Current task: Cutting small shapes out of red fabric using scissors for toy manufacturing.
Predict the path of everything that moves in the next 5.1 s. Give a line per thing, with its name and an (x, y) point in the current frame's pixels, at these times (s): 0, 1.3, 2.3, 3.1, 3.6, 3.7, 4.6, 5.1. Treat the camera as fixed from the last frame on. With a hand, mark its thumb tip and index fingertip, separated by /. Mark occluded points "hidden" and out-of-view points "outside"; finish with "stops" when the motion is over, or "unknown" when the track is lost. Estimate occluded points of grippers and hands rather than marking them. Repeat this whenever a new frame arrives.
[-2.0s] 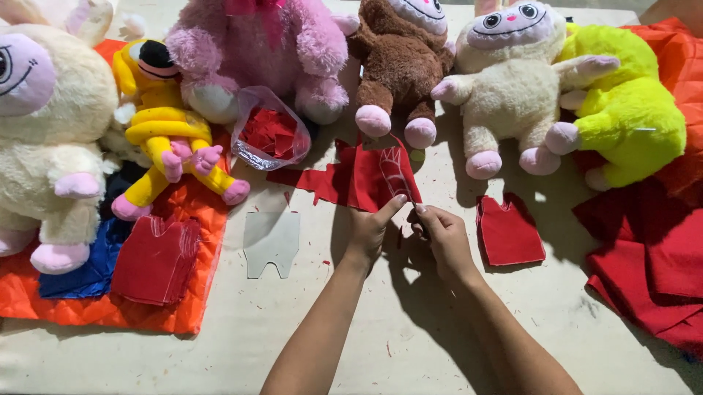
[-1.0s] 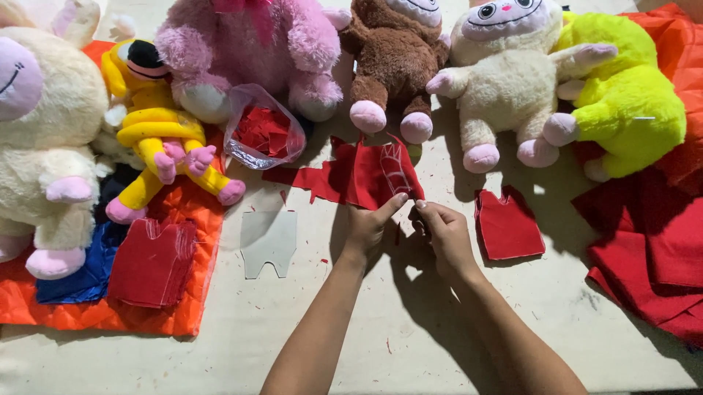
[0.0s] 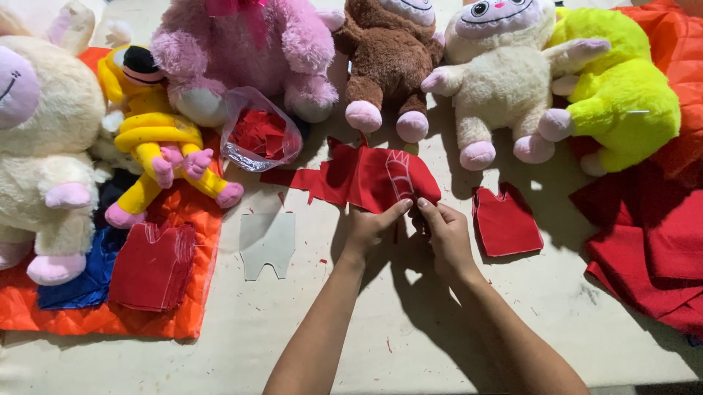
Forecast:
black thread snip scissors: (418, 213) (425, 213) (429, 215) (431, 216) (432, 216) (432, 217) (500, 186) (486, 190)
red fabric piece with chalk outline: (371, 179) (377, 181) (381, 181) (382, 181) (382, 181) (383, 182) (406, 193) (411, 214)
left hand: (415, 202)/(389, 171) (422, 208)/(395, 177) (425, 213)/(401, 184) (431, 212)/(401, 178) (428, 210)/(405, 183) (427, 208)/(404, 181) (363, 184)/(368, 187) (423, 222)/(419, 182)
right hand: (422, 203)/(416, 221) (425, 193)/(421, 212) (427, 195)/(428, 215) (428, 195)/(429, 215) (429, 192)/(432, 212) (429, 191)/(433, 212) (468, 184)/(470, 188) (460, 190)/(449, 190)

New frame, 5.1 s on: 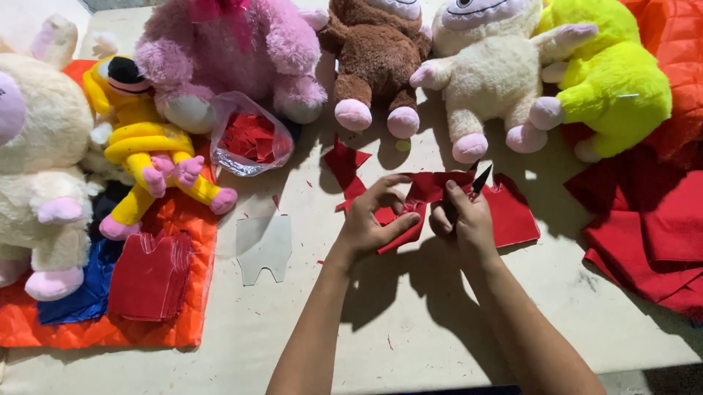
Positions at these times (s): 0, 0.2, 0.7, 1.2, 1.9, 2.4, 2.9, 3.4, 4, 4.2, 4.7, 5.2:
black thread snip scissors: (478, 183) (469, 184) (472, 180) (456, 184) (437, 210) hidden hidden hidden hidden hidden hidden (422, 202)
red fabric piece with chalk outline: (404, 212) (408, 215) (415, 220) (406, 223) (404, 235) (403, 233) (403, 236) (401, 236) (399, 240) stops
left hand: (416, 219)/(409, 179) (419, 231)/(405, 171) (415, 233)/(412, 172) (399, 213)/(400, 182) (405, 217)/(413, 184) (413, 227)/(417, 186) (416, 233)/(418, 188) (413, 230)/(413, 182) (418, 236)/(417, 183) (416, 236)/(415, 181) (420, 241)/(417, 182) (411, 232)/(403, 170)
right hand: (453, 185)/(442, 186) (445, 185)/(439, 191) (449, 184)/(447, 188) (423, 187)/(427, 188) (439, 200)/(436, 217) (422, 206)/(429, 229) (423, 204)/(423, 224) (418, 200)/(415, 219) (416, 201)/(408, 215) (418, 201)/(411, 218) (417, 197)/(412, 222) (429, 192)/(429, 219)

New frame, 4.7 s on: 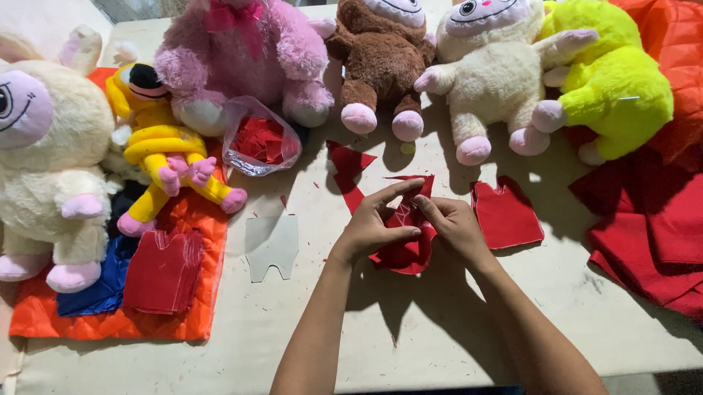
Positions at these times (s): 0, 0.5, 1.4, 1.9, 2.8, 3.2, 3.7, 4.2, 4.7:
black thread snip scissors: hidden (427, 202) (431, 187) (468, 177) (444, 186) (442, 185) (409, 208) (414, 209) (416, 209)
red fabric piece with chalk outline: (403, 238) (399, 236) (410, 228) (409, 214) (376, 195) (384, 185) (365, 174) (371, 176) (374, 176)
left hand: (423, 238)/(421, 180) (414, 229)/(407, 169) (420, 219)/(409, 165) (411, 226)/(407, 186) (429, 215)/(413, 245) (396, 196)/(390, 180) (377, 184)/(361, 164) (397, 194)/(376, 169) (401, 195)/(382, 172)
right hand: (421, 197)/(416, 221) (433, 192)/(433, 218) (415, 195)/(422, 209) (433, 198)/(445, 189) (426, 196)/(433, 199) (424, 197)/(427, 193) (414, 199)/(399, 223) (414, 200)/(401, 215) (416, 199)/(401, 215)

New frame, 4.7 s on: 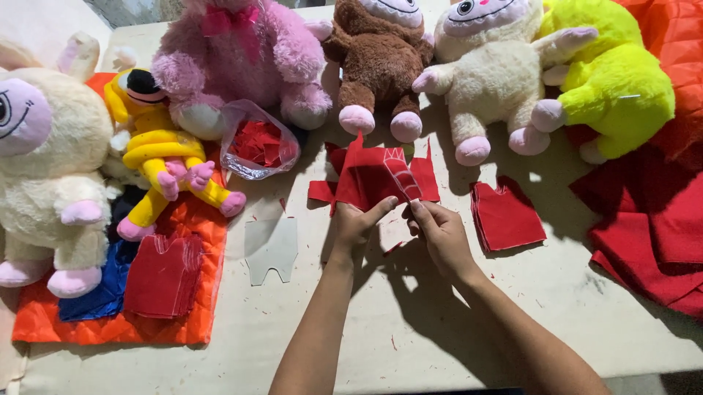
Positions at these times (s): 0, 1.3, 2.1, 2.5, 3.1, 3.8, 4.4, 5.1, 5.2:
black thread snip scissors: (414, 211) (412, 210) (412, 209) (415, 211) (417, 211) (419, 213) (423, 216) stops
red fabric piece with chalk outline: (371, 178) (370, 177) (371, 177) (377, 179) (382, 180) (386, 181) (390, 185) stops
left hand: (399, 196)/(379, 174) (396, 195)/(382, 177) (403, 197)/(387, 180) (409, 201)/(389, 180) (414, 202)/(400, 185) (418, 207)/(397, 179) (425, 214)/(403, 182) (432, 218)/(411, 183) (431, 217)/(411, 185)
right hand: (414, 201)/(400, 217) (411, 201)/(399, 220) (413, 201)/(403, 221) (416, 201)/(404, 217) (419, 201)/(409, 210) (421, 201)/(428, 185) (425, 199)/(432, 184) stops

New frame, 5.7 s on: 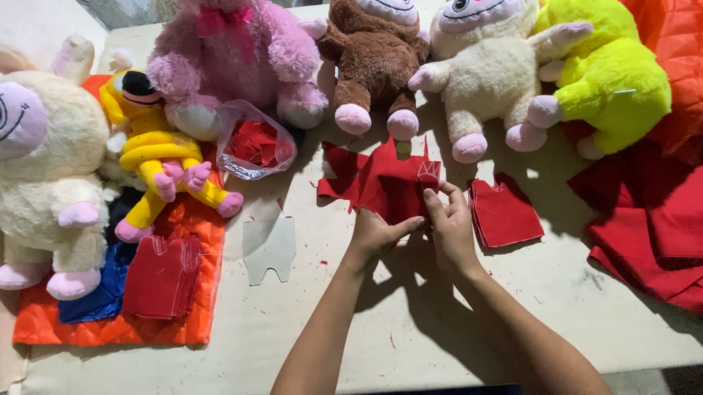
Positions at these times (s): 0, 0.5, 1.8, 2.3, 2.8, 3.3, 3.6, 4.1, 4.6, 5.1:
black thread snip scissors: (428, 217) (426, 219) (471, 186) (458, 184) (424, 198) hidden hidden hidden hidden hidden
red fabric piece with chalk outline: (393, 184) (389, 186) (410, 196) (410, 228) (401, 222) (404, 221) (405, 225) (403, 226) (408, 228) (410, 232)
left hand: (428, 217)/(408, 183) (431, 224)/(409, 187) (367, 179)/(356, 191) (408, 216)/(393, 188) (390, 202)/(402, 185) (401, 207)/(401, 174) (409, 211)/(407, 176) (410, 210)/(405, 175) (415, 215)/(408, 177) (419, 220)/(413, 180)
right hand: (431, 194)/(433, 184) (429, 192)/(429, 184) (456, 206)/(458, 197) (431, 194)/(433, 187) (432, 194)/(418, 194) (423, 197)/(411, 205) (415, 195)/(405, 206) (416, 196)/(405, 202) (427, 194)/(423, 220) (429, 194)/(432, 224)

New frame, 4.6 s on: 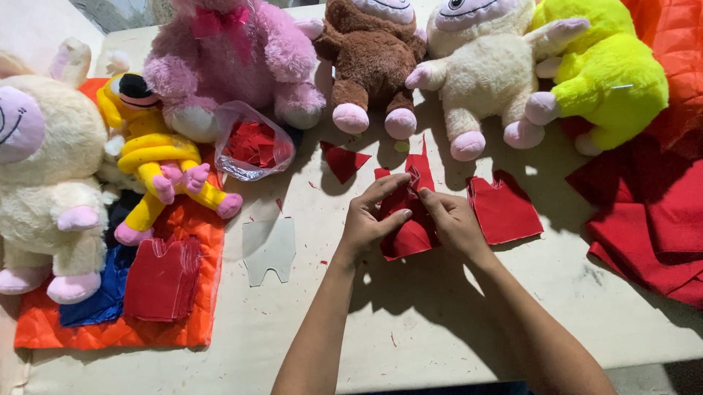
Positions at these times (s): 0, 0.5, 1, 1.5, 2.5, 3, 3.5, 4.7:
red fabric piece with chalk outline: (408, 226) (410, 231) (410, 230) (408, 226) (409, 231) (410, 233) (408, 233) (363, 209)
left hand: (414, 213)/(407, 175) (418, 219)/(411, 178) (418, 217)/(411, 177) (417, 213)/(405, 170) (419, 218)/(403, 167) (419, 220)/(406, 169) (421, 225)/(406, 172) (360, 187)/(358, 175)
right hand: (425, 192)/(422, 218) (428, 192)/(431, 222) (424, 194)/(426, 219) (422, 194)/(413, 209) (422, 193)/(413, 213) (420, 191)/(415, 216) (420, 191)/(417, 219) (431, 206)/(435, 185)

